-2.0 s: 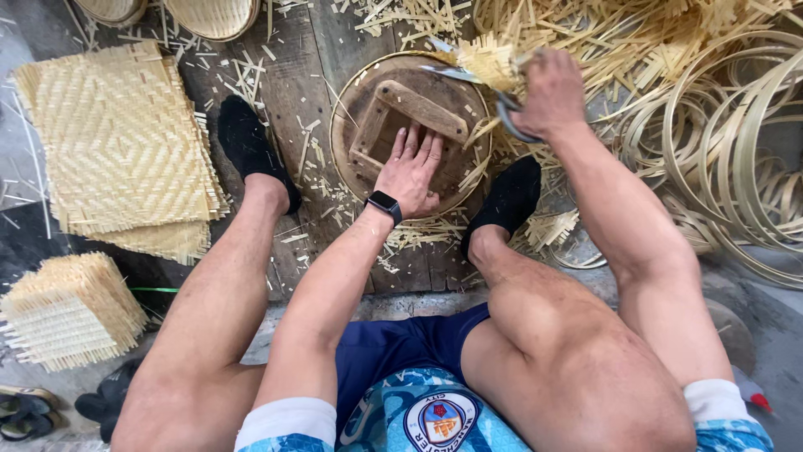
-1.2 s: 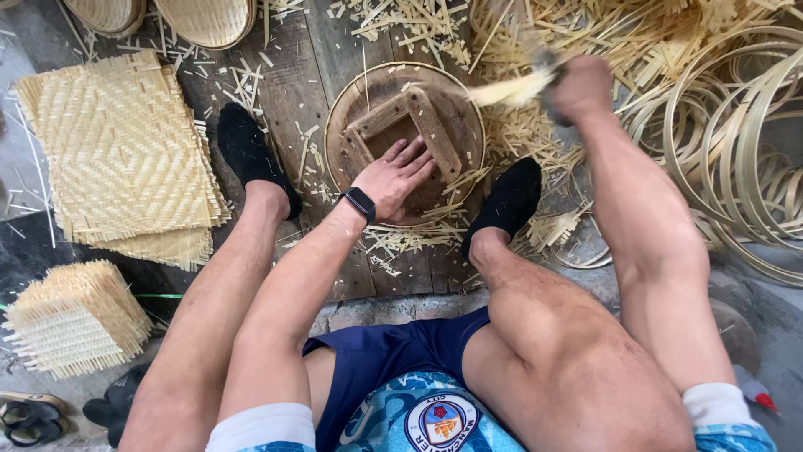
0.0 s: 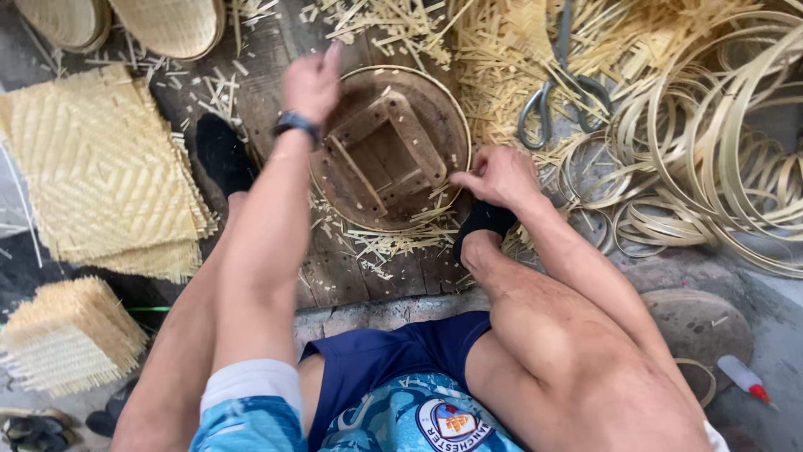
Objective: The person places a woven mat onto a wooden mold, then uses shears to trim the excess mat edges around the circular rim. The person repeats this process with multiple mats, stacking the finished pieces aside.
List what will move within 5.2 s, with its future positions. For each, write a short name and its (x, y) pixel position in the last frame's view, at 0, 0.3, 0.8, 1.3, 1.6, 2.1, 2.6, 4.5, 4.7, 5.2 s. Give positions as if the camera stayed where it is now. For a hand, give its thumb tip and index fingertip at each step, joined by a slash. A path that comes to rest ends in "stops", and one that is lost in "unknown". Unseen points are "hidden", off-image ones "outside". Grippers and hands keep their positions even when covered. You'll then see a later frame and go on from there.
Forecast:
round wooden mold: (388, 149) (390, 157) (398, 149) (390, 125) (386, 135) (460, 136) (493, 196) (399, 200) stops
round woven bamboo tray: (388, 149) (390, 157) (399, 147) (393, 123) (389, 131) (444, 84) hidden hidden hidden hidden
woven bamboo mat: (98, 166) (98, 166) (98, 166) (98, 166) (98, 166) (98, 166) (98, 166) (320, 102) (406, 123) (387, 111)
left hand: (345, 59)/(338, 69) (323, 120)/(316, 114) (327, 172)/(328, 177) (384, 204)/(381, 205) (377, 202)/(370, 201) (393, 182)/(367, 125) unknown
right hand: (460, 174)/(482, 167) (551, 105)/(546, 98) (477, 162)/(481, 146) (472, 145)/(480, 144) (467, 147)/(482, 131) (483, 136)/(478, 103) (541, 144)/(512, 117) (534, 126)/(491, 132) (478, 131)/(480, 112) (461, 109)/(483, 91)

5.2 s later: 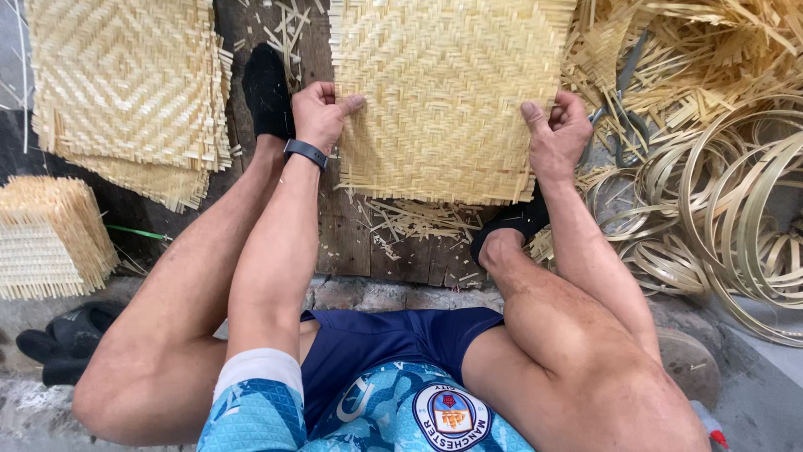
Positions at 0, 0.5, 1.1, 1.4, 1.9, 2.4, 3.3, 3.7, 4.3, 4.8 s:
woven bamboo mat: (445, 88) (479, 84) (443, 88) (429, 111) (454, 107) stops
bamboo hoop: hidden hidden hidden hidden outside outside (535, 57) (511, 54) (476, 107) (470, 71)
left hand: (359, 100)/(345, 94) (393, 129)/(389, 144) (362, 107)/(349, 105) (361, 120)/(350, 104) (528, 262)/(542, 225) (338, 130)/(334, 113) (303, 32)/(348, 39) (317, 35)/(336, 70) (315, 23)/(324, 71) (301, 33)/(323, 68)
right hand: (522, 104)/(546, 95) (443, 151)/(449, 105) (449, 164)/(455, 117) (576, 154)/(621, 136) (756, 258)/(758, 254) outside outside (771, 10)/(665, 31) (704, 33)/(636, 83) (695, 27)/(632, 62)

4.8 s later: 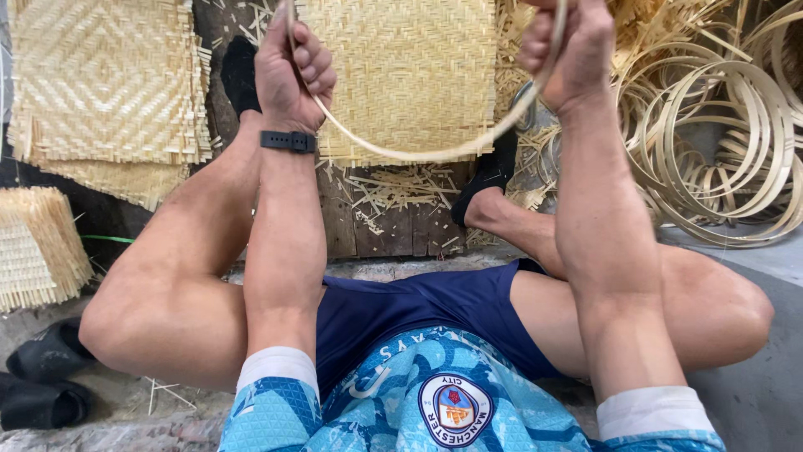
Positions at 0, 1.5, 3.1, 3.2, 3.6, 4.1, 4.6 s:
woven bamboo mat: (401, 69) (401, 69) hidden (401, 57) (405, 59) (406, 75) (399, 88)
bamboo hoop: (424, 31) (396, 85) hidden (403, 88) (405, 91) (405, 92) (398, 99)
left hand: (277, 13)/(298, 42) (317, 85)/(311, 73) unknown
right hand: outside/(546, 12) (476, 68)/(475, 60) (396, 90)/(391, 63) (417, 31)/(417, 2) outside (455, 12)/(456, 44) (463, 13)/(458, 45)

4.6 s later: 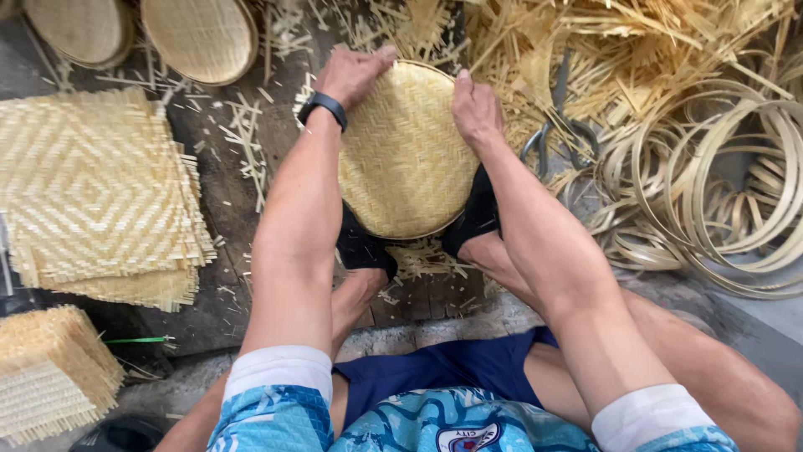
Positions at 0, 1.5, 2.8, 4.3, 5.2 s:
large metal shears: (557, 117) (557, 117) (557, 117) (546, 205) (508, 142)
round wooden mold: hidden hidden (424, 155) (409, 161) (404, 162)
woven bamboo mat: (404, 151) (400, 160) (424, 152) (407, 161) (403, 161)
bamboo hoop: (404, 151) (400, 162) (423, 154) (407, 161) (403, 161)
left hand: (390, 50)/(377, 72) (295, 169)/(289, 167) (410, 178)/(371, 156) (454, 171)/(420, 125) (452, 185)/(430, 128)
right hand: (468, 69)/(466, 96) (545, 208)/(549, 193) (441, 153)/(439, 104) (531, 191)/(529, 188) (525, 161)/(541, 153)

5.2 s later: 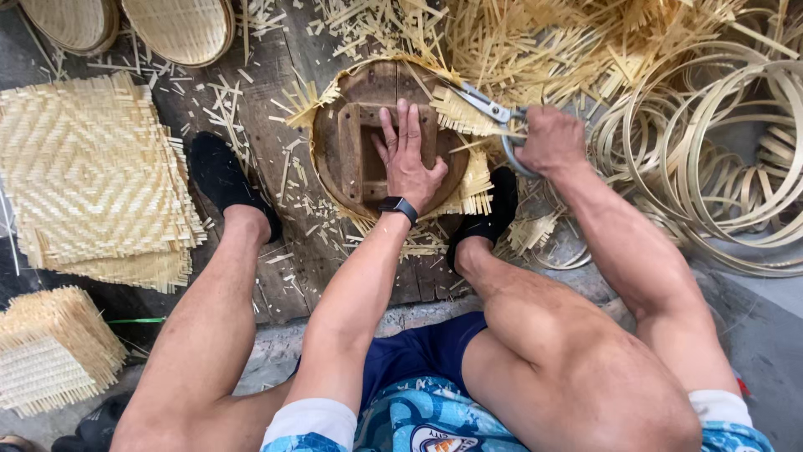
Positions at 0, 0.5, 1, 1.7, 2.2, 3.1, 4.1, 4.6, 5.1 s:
large metal shears: (499, 116) (496, 106) (472, 90) (493, 100) (489, 96) (474, 96) (484, 93) (474, 104) (499, 108)
left hand: (441, 162)/(412, 104) (433, 169)/(424, 109) (431, 182)/(434, 121) (438, 157)/(394, 118) (429, 183)/(406, 125) (420, 157)/(377, 111) (431, 186)/(419, 115) (443, 178)/(415, 119) (342, 88)/(313, 68)
right hand: (516, 134)/(533, 125) (503, 120)/(527, 104) (505, 106)/(516, 84) (523, 104)/(527, 103) (523, 98)/(525, 94) (505, 104)/(515, 95) (497, 102)/(514, 85) (496, 125)/(508, 110) (505, 128)/(521, 122)

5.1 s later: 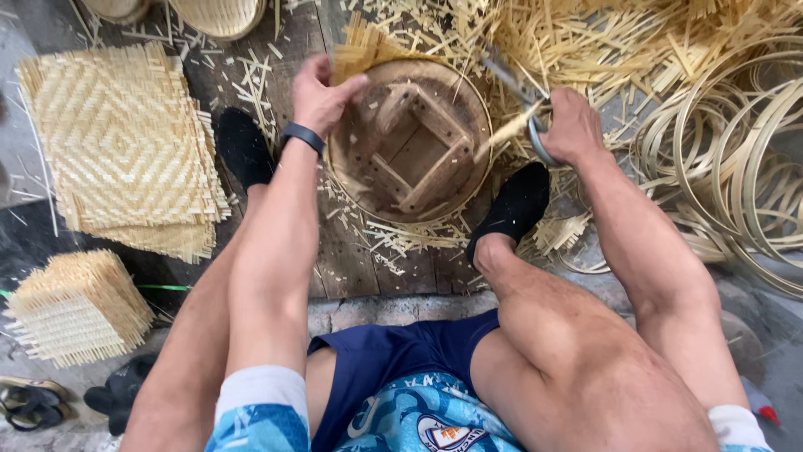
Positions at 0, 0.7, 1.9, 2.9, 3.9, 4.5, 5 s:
large metal shears: (529, 100) (573, 105) (495, 78) (510, 76) (507, 75) (486, 71) (569, 146)
left hand: (363, 78)/(335, 56) (390, 89)/(367, 62) (476, 141)/(398, 99) (453, 195)/(450, 111) (409, 212)/(463, 153) (410, 213)/(467, 157) (422, 211)/(467, 155)
right hand: (533, 124)/(551, 118) (560, 138)/(586, 134) (520, 100)/(540, 85) (533, 90)/(563, 78) (537, 82)/(549, 76) (526, 81)/(535, 73) (570, 166)/(583, 157)

